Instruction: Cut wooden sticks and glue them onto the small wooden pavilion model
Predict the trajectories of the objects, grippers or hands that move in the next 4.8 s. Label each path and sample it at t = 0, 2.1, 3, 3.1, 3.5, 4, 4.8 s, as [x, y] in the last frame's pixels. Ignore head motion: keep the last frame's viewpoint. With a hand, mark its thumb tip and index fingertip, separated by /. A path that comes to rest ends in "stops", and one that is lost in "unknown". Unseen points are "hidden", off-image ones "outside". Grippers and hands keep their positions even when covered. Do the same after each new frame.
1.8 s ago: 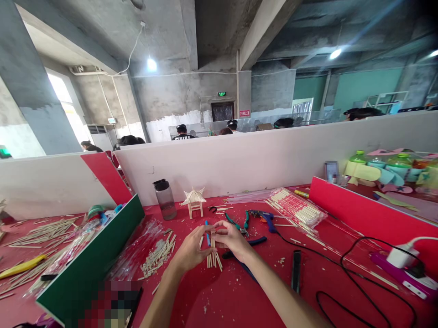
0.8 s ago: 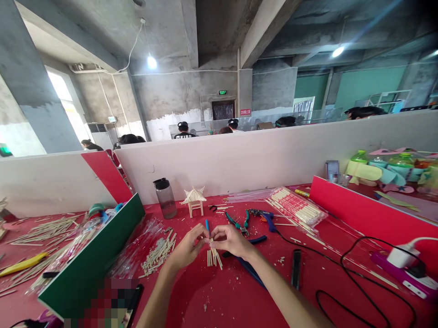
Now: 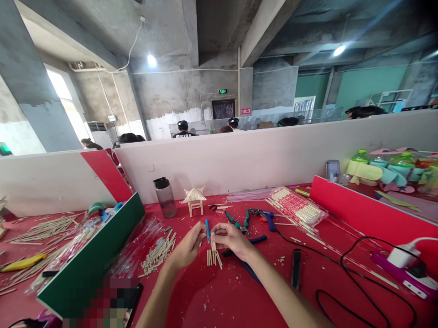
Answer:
long wooden stick: hidden [181, 248] [194, 232] [195, 233] [201, 232] [204, 229] [215, 216]
left hand: [205, 233]/[205, 239] [183, 240]/[186, 242] [197, 227]/[197, 226] [198, 227]/[198, 226] [204, 227]/[202, 228] [204, 226]/[204, 222] [215, 242]/[217, 224]
right hand: [211, 238]/[212, 234] [203, 257]/[200, 253] [203, 252]/[203, 247] [201, 252]/[202, 245] [201, 247]/[205, 239] [203, 242]/[208, 233] [214, 229]/[217, 224]

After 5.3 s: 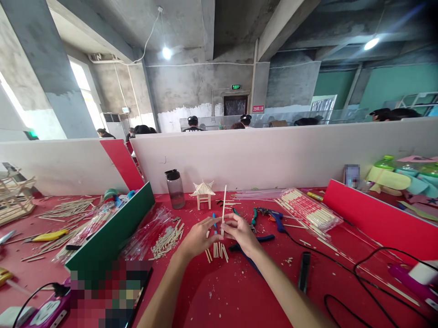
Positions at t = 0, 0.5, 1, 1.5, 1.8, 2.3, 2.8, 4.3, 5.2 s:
small wooden pavilion model: [203, 193] [203, 193] [203, 193] [203, 193] [203, 193] [201, 195] [220, 201] [222, 205] [222, 206]
long wooden stick: [224, 211] [203, 238] [189, 250] stops
short wooden stick: hidden hidden hidden [207, 256] [208, 255] [207, 239] [201, 224] hidden hidden
left hand: [221, 235]/[223, 220] [204, 224]/[203, 218] [197, 245]/[205, 244] [202, 254]/[205, 253] [199, 253]/[205, 254] [196, 239]/[202, 239] [202, 220]/[201, 224] [216, 230]/[222, 231] [221, 228]/[226, 230]
right hand: [221, 224]/[224, 219] [206, 252]/[206, 240] [212, 245]/[209, 243] [218, 224]/[217, 219] [209, 196]/[213, 180] [202, 186]/[202, 186] [233, 183]/[233, 186] [223, 192]/[224, 194] [223, 193]/[222, 196]

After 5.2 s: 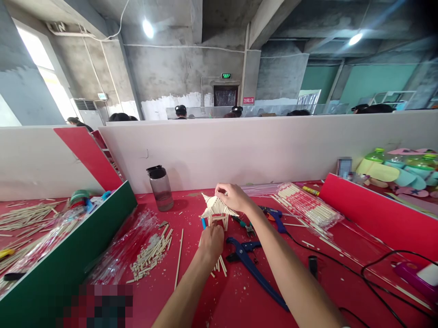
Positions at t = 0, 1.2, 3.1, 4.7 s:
left hand: [216, 233]/[221, 234] [207, 252]/[221, 251] [217, 233]/[218, 235] unknown

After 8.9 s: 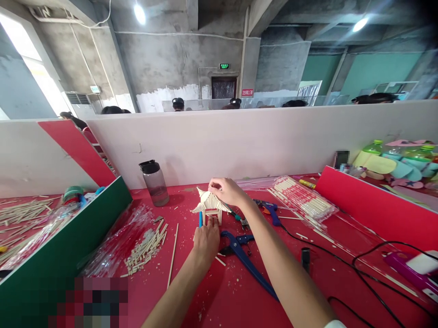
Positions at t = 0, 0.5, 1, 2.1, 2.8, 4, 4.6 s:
left hand: [211, 230]/[217, 218] [211, 228]/[215, 219] [216, 231]/[216, 218] [207, 251]/[213, 252] [211, 231]/[216, 233] [212, 232]/[215, 229] [211, 230]/[216, 218]

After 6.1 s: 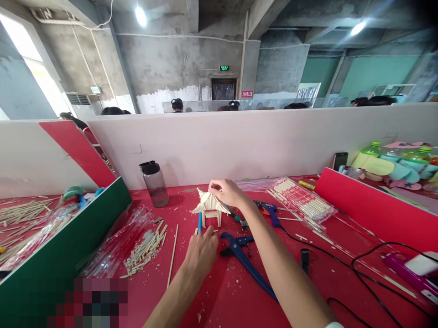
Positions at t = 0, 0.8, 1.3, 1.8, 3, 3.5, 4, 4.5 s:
short wooden stick: hidden hidden hidden hidden hidden [203, 252] [202, 255] [211, 218]

